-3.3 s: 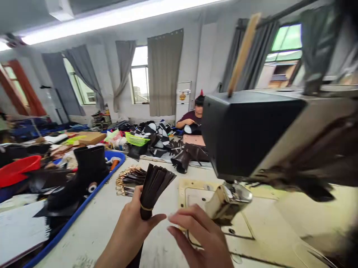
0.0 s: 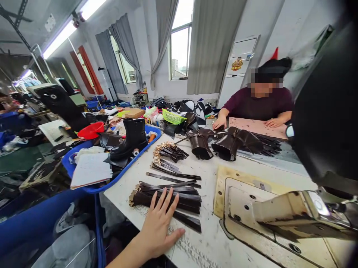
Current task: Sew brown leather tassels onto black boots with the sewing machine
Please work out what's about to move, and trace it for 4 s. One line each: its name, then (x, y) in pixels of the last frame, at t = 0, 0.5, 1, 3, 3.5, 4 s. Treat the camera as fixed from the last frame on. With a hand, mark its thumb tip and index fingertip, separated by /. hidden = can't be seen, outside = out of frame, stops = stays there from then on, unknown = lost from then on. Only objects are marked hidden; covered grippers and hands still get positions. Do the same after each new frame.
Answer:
bundle of brown leather straps with gold buckles: (167, 199) (167, 204) (164, 202) hidden hidden (194, 200)
left hand: (183, 229)/(180, 196) (177, 242)/(182, 217) (154, 224)/(165, 211) unknown

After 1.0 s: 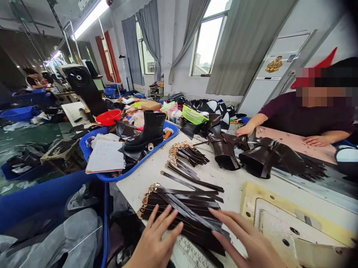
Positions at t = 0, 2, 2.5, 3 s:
bundle of brown leather straps with gold buckles: (182, 211) hidden hidden (241, 232)

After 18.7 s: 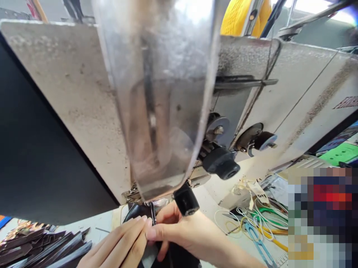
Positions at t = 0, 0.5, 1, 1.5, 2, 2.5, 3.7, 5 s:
dark leather boot upper: (165, 255) (156, 253) (158, 251) (154, 252) (154, 254) (156, 252) (160, 237) hidden
single brown leather strap: (153, 217) (152, 221) (153, 222) (152, 218) (146, 216) (145, 214) hidden hidden
right hand: (148, 236)/(154, 239) (158, 227)/(155, 230) (153, 232)/(154, 230) (152, 223)/(152, 222) (157, 217)/(154, 224) (152, 208)/(153, 212) (185, 193)/(178, 195) unknown

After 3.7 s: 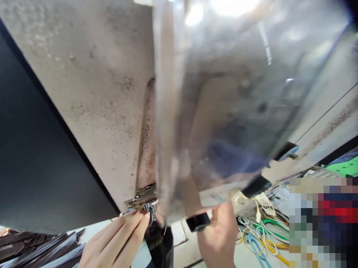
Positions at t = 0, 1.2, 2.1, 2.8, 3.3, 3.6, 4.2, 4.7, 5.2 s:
dark leather boot upper: (160, 247) hidden (142, 232) (147, 240) (147, 243) (150, 248) (153, 249) (152, 246) (150, 244)
single brown leather strap: hidden hidden (143, 249) (155, 244) (157, 236) (159, 242) (159, 252) (156, 252) (157, 256)

